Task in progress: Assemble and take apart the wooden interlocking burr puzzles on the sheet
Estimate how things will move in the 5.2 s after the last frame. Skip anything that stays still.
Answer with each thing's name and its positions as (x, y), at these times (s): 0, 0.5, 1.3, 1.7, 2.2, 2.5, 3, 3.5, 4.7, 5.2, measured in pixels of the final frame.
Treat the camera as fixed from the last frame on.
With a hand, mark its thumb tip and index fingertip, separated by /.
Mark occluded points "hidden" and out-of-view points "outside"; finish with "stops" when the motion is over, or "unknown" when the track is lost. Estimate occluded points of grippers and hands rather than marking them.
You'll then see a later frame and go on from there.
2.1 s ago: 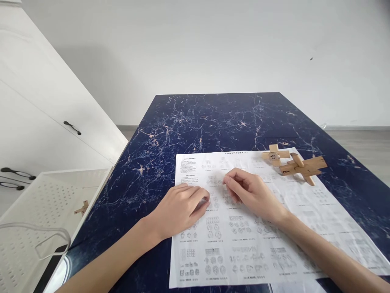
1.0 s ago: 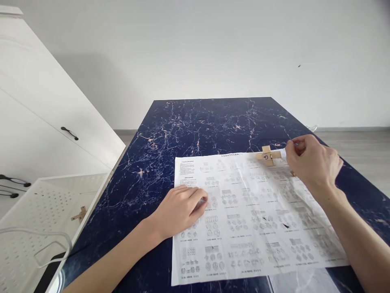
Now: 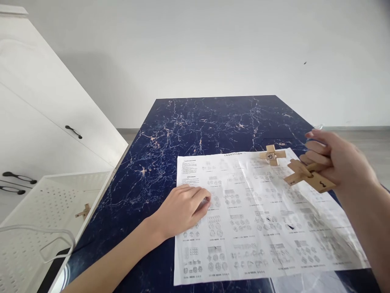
flat wooden puzzle slat with side notch, marked 3: (312, 176) (261, 202) (222, 190) (212, 183) (215, 188) (219, 202) (220, 204) (220, 204) (206, 199) (211, 192)
flat wooden puzzle slat, marked 1: hidden hidden hidden hidden (210, 188) (208, 199) (206, 200) (206, 198) (183, 171) (188, 177)
flat wooden puzzle slat with oval slot, marked 2: hidden hidden (218, 188) (212, 177) (213, 181) (213, 186) (213, 189) (216, 189) (203, 199) (209, 187)
left hand: (207, 202)/(207, 205) (223, 213)/(213, 209) (210, 197)/(203, 209) (203, 189)/(197, 203) (211, 204)/(196, 196) (206, 211)/(209, 173) (213, 215)/(206, 165) (213, 215)/(208, 167) (193, 178)/(184, 159) (196, 179)/(189, 162)
right hand: (304, 134)/(312, 140) (257, 156)/(261, 168) (237, 175)/(236, 180) (222, 189)/(233, 208) (223, 197)/(241, 212) (223, 206)/(241, 219) (220, 209)/(240, 220) (218, 210)/(239, 221) (212, 206)/(237, 216) (217, 194)/(234, 212)

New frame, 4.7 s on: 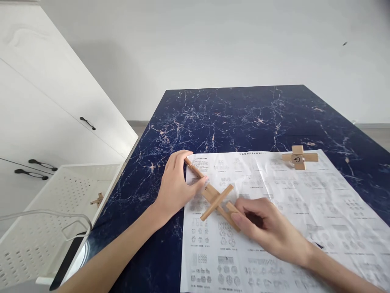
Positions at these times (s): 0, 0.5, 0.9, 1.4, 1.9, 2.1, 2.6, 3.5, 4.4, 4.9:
flat wooden puzzle slat with side notch, marked 3: (222, 205) (228, 196) (235, 214) (238, 221) (241, 215) (240, 214) (241, 211) (231, 178) (205, 171) (201, 168)
flat wooden puzzle slat, marked 1: (194, 169) (199, 175) (190, 174) (190, 174) (190, 174) (190, 174) (190, 174) (190, 174) (194, 183) (196, 178)
flat wooden puzzle slat with oval slot, marked 2: (217, 203) (224, 190) (223, 205) (221, 216) (219, 206) (219, 205) (214, 200) (184, 172) (195, 187) (193, 183)
left hand: (204, 176)/(195, 156) (208, 178)/(201, 158) (231, 247)/(229, 168) (235, 264)/(236, 196) (234, 253)/(231, 190) (232, 250)/(229, 189) (229, 245)/(227, 185) (204, 187)/(183, 164) (205, 190)/(206, 165) (203, 183)/(200, 162)
right hand: (228, 213)/(257, 227) (235, 201)/(253, 222) (239, 212)/(261, 231) (245, 221)/(269, 235) (250, 213)/(274, 226) (250, 211)/(274, 224) (249, 208)/(273, 220) (238, 181)/(250, 201) (226, 172)/(238, 181) (303, 170)/(310, 151)

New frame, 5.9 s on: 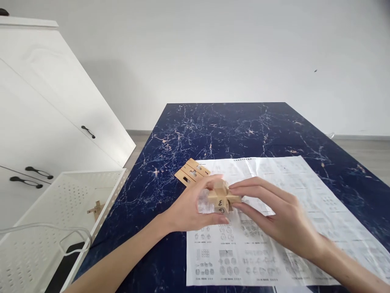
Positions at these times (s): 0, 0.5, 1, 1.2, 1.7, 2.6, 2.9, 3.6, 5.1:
notched square wooden puzzle bar, marked 3: (222, 202) (224, 199) (217, 192) (220, 193) (225, 210) (238, 235) (226, 210) (224, 216) (227, 228)
notched square wooden puzzle bar, marked 1: hidden (235, 200) (231, 197) (235, 195) (239, 217) (259, 247) (246, 215) (243, 216) (243, 222)
notched square wooden puzzle bar, marked 2: hidden (224, 189) (222, 206) (227, 206) (228, 226) (245, 227) (236, 227) (233, 228) (233, 209)
left hand: (231, 224)/(225, 179) (233, 215)/(234, 189) (218, 194)/(230, 184) (233, 215)/(231, 185) (244, 252)/(237, 200) outside/(258, 217) (254, 257)/(240, 192) (248, 249)/(240, 193) (251, 264)/(244, 195)
right hand: (237, 202)/(232, 195) (237, 204)/(235, 194) (230, 205)/(224, 200) (234, 204)/(227, 201) (228, 223)/(231, 229) (247, 257)/(248, 260) (240, 213)/(228, 226) (237, 203)/(231, 229) (241, 211)/(220, 226)

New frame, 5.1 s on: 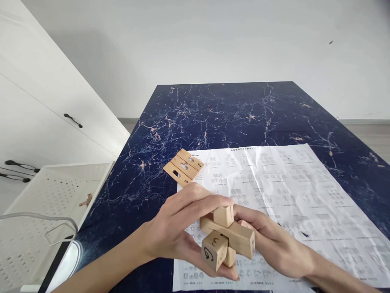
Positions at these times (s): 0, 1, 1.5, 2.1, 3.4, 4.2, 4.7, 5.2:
notched square wooden puzzle bar, marked 3: (215, 248) (211, 195) (191, 167) (192, 171) hidden (182, 173) stops
notched square wooden puzzle bar, marked 1: (236, 237) (228, 186) (240, 169) (221, 183) (181, 159) (186, 166) stops
notched square wooden puzzle bar, marked 2: (224, 218) (229, 207) (231, 178) (219, 193) (225, 180) (193, 161) stops
left hand: (244, 289)/(239, 204) (241, 250)/(222, 182) (203, 181)/(190, 162) (213, 201)/(207, 162) (192, 168)/(179, 147) (194, 178)/(177, 159) (197, 187)/(191, 161) (199, 243)/(196, 237)
right hand: (234, 222)/(208, 237) (233, 200)/(222, 199) (244, 182)/(237, 190) (232, 194)/(225, 199) (234, 186)/(231, 177) (197, 164)/(201, 163) (282, 221)/(271, 210) (320, 247)/(300, 240)

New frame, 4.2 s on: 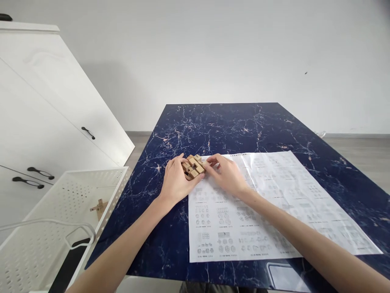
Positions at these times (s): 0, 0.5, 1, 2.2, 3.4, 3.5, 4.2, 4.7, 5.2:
left hand: (202, 176)/(188, 160) (207, 178)/(202, 159) (210, 217)/(208, 217) (212, 216)/(205, 213) (213, 217)/(207, 214) (213, 217)/(206, 214) (212, 218)/(208, 215) stops
right hand: (206, 164)/(208, 164) (272, 203)/(265, 199) (298, 218)/(287, 219) (300, 225)/(286, 226) (297, 223)/(286, 226) (297, 222)/(285, 226) (293, 221)/(284, 222) stops

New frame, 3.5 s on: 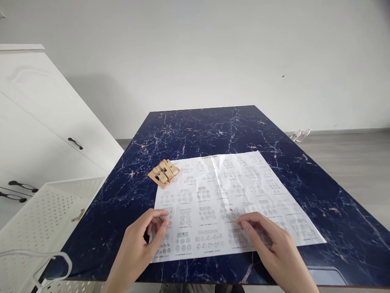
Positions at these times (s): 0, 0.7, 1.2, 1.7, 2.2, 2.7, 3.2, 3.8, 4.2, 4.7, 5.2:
flat wooden puzzle slat with oval slot, marked 2: (157, 178) (157, 178) (157, 178) (157, 178) (157, 178) (157, 178) (157, 178) (157, 178) (157, 178) (157, 178) (167, 178)
notched square wooden puzzle bar, marked 3: (161, 176) (161, 176) (161, 176) (161, 176) (161, 176) (154, 179) (146, 182) (146, 195) (150, 196) (147, 196) (143, 197)
notched square wooden puzzle bar, marked 1: (166, 170) (166, 170) (166, 170) (166, 170) (166, 170) (167, 169) (151, 178) (151, 191) (155, 190) hidden hidden
notched square wooden puzzle bar, marked 2: (171, 167) (171, 167) (171, 167) (171, 167) (171, 167) (173, 168) (158, 174) (156, 190) (159, 189) hidden hidden
left hand: (169, 222)/(168, 219) (169, 224)/(169, 220) (169, 226)/(169, 222) (169, 225)/(170, 221) (170, 183)/(161, 166) (179, 172)/(168, 156) (165, 180)/(151, 163) (161, 192)/(148, 179) (165, 192)/(151, 175) (172, 182)/(157, 166) (178, 176)/(163, 160)

